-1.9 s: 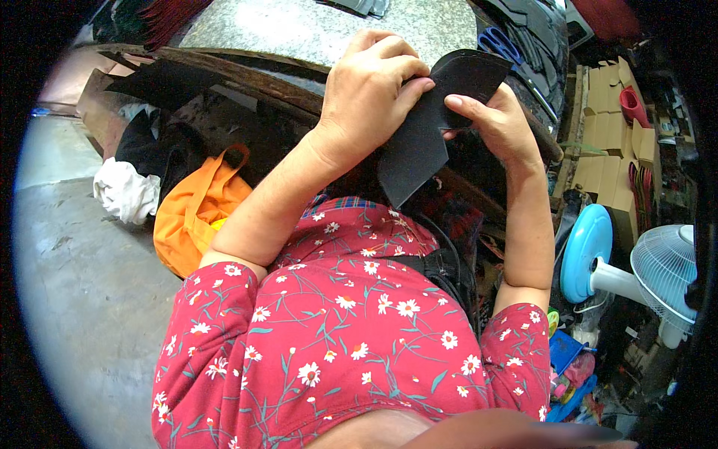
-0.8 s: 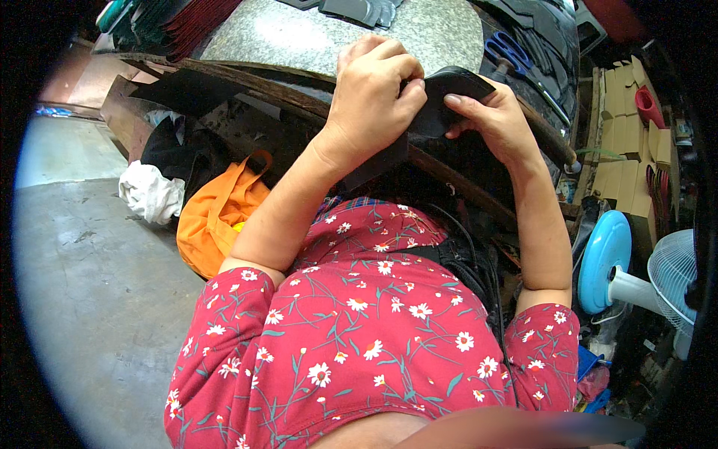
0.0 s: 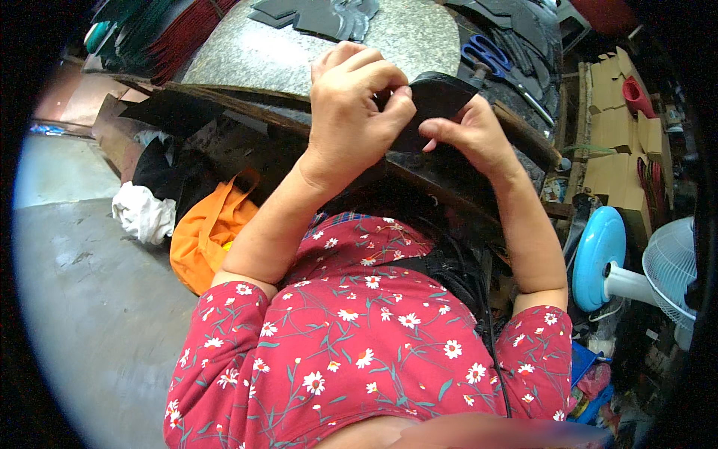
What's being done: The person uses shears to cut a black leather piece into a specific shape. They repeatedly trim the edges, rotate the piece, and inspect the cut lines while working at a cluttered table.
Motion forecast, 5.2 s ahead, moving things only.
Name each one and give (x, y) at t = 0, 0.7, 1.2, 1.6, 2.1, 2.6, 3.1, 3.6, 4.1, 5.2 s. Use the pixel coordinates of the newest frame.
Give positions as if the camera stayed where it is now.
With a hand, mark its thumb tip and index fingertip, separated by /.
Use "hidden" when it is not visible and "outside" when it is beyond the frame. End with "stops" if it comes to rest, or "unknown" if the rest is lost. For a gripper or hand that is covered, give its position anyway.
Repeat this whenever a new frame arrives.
black leather piece: (426, 109) (426, 85) (434, 99) (435, 101) (423, 107) (439, 100) (432, 102) (433, 109) (418, 106) (413, 111)
wooden-handled hammer: (530, 137) (549, 98) (557, 81) (499, 55) (471, 82) (515, 133) stops
blue-handled shears: (505, 72) (505, 72) (505, 72) (505, 72) (505, 72) (505, 72) (514, 55) (526, 60) (499, 90) (474, 113)
left hand: (398, 90)/(397, 87) (390, 101)/(386, 58) (395, 105)/(399, 91) (398, 99)/(389, 65) (396, 93)/(384, 52) (398, 97)/(382, 84) (395, 104)/(386, 76) (405, 106)/(405, 88) (400, 106)/(391, 88) (400, 107)/(394, 85)
right hand: (422, 126)/(409, 99) (471, 135)/(471, 99) (564, 108)/(563, 89) (507, 84)/(504, 57) (492, 107)/(491, 84) (541, 137)/(537, 124) (541, 105)/(536, 96) (460, 53)/(478, 50) (433, 73)/(441, 69) (426, 90)/(430, 90)

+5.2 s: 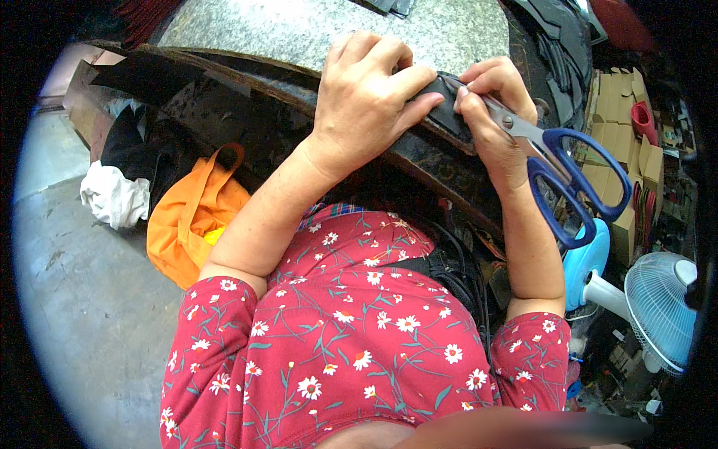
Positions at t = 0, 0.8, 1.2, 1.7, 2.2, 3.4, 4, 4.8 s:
black leather piece: (445, 107) (437, 91) (429, 91) (438, 104) (435, 106) (434, 100) (460, 101) (482, 103)
blue-handled shears: (533, 144) (515, 153) (528, 138) (539, 133) (532, 132) (543, 105) (540, 77) (545, 86)
left hand: (431, 99)/(428, 74) (427, 99)/(422, 79) (424, 95)/(412, 75) (423, 98)/(413, 85) (425, 97)/(412, 83) (404, 86)/(398, 79) (384, 81)/(377, 74) (460, 102)/(449, 60)
right hand: (463, 86)/(470, 89) (453, 93)/(464, 93) (452, 89)/(464, 88) (458, 89)/(469, 85) (448, 92)/(461, 90) (450, 84)/(450, 75) (552, 96)/(555, 89) (541, 62)/(525, 44)

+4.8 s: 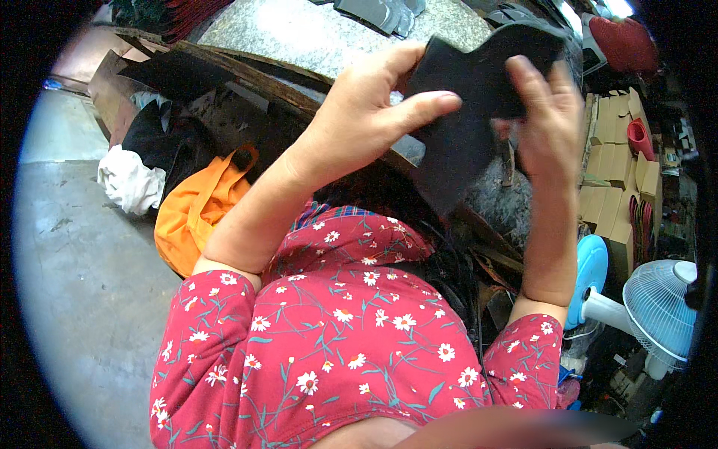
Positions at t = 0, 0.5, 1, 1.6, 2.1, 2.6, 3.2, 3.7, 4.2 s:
black leather piece: (471, 107) (423, 144) (419, 153) (413, 150) (410, 135) (424, 132) (419, 108) (414, 101) (405, 100)
wooden-handled hammer: (538, 162) (538, 162) (538, 162) (538, 162) (538, 162) (538, 162) (534, 146) (501, 73) (522, 93)
left hand: (451, 103)/(444, 72) (439, 84)/(444, 65) (445, 87)/(446, 76) (465, 88)/(450, 90) (431, 107)/(424, 103) (419, 118)/(423, 81) (417, 89)/(407, 47) (410, 87)/(398, 47) (405, 79)/(400, 46)
right hand: (521, 68)/(509, 56) (458, 93)/(451, 94) (446, 103)/(445, 101) (441, 110)/(439, 96) (468, 91)/(461, 91) (494, 77)/(479, 79) (536, 166)/(545, 151) (515, 97)/(514, 69) (526, 118)/(528, 90)

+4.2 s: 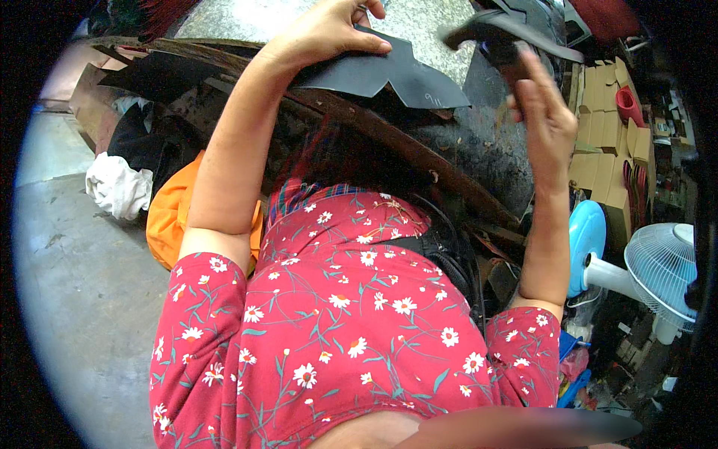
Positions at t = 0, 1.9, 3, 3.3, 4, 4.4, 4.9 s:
black leather piece: (387, 73) (401, 80) (425, 59) (408, 61) (434, 60) (467, 53) (506, 43)
wooden-handled hammer: (508, 56) (467, 54) (449, 13) (410, 27) (546, 136) stops
left hand: (386, 51)/(378, 20) (399, 53)/(394, 22) (391, 76)/outside (354, 60)/outside (405, 71)/(391, 32) (421, 47)/(413, 32) (421, 39)/(404, 17)
right hand: (514, 82)/(515, 55) (488, 73)/(486, 48) (471, 33)/(467, 10) (435, 42)/(428, 16) (546, 152)/(557, 133) (516, 105)/(529, 69) (580, 28)/(584, 21)

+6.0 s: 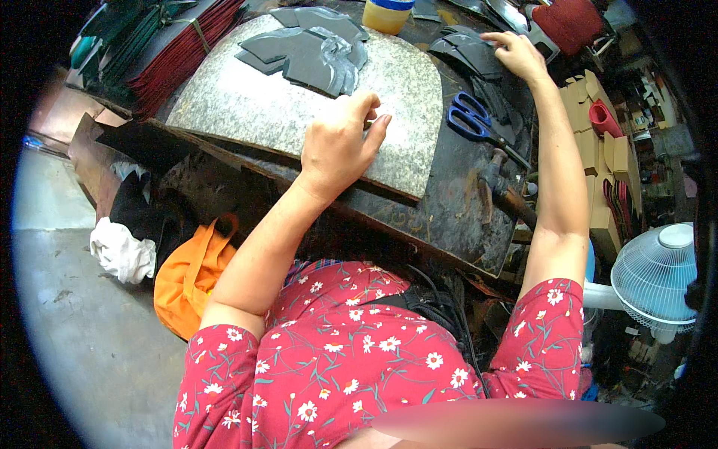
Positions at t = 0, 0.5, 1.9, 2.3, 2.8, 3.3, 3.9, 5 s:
black leather piece: (305, 55) (305, 55) (305, 54) (303, 76) (326, 118) (332, 128) (322, 129) (366, 137)
left hand: (387, 118)/(374, 107) (386, 115)/(374, 101) (330, 89)/(317, 62) (343, 105)/(338, 89) (352, 153)/(345, 124) (371, 155)/(369, 137) (382, 130)/(381, 125) (342, 125)/(335, 109)
right hand: (503, 43)/(490, 27) (612, 168)/(612, 152) (616, 107)/(610, 82) (377, 106)/(370, 79) (386, 135)/(388, 119) (394, 137)/(393, 120) (393, 134)/(390, 111) (390, 137)/(387, 130)

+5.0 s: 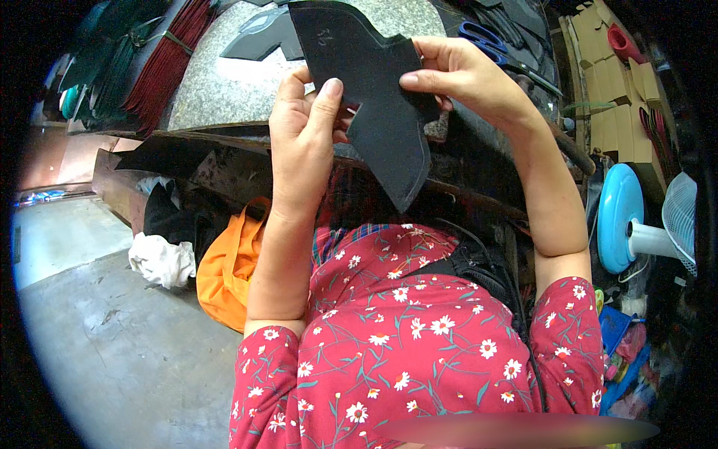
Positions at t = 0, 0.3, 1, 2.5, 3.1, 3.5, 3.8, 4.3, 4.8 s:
black leather piece: (370, 90) (378, 77) (394, 101) (408, 113) (418, 114) (408, 123) (405, 127) (399, 124) (384, 126)
left hand: (339, 83)/(329, 68) (392, 139)/(370, 95) (337, 134)/(337, 101) (360, 108)/(350, 72) (365, 114)/(365, 104) (360, 116)/(358, 109) (368, 106)/(364, 97) (364, 108)/(362, 106) (361, 108)/(357, 101)
right hand: (400, 84)/(396, 77) (404, 57)/(402, 58) (431, 39)/(427, 26) (404, 73)/(395, 72) (399, 84)/(387, 74) (398, 91)/(389, 88) (396, 94)/(390, 89) (396, 87)/(389, 89) (403, 93)/(400, 89)

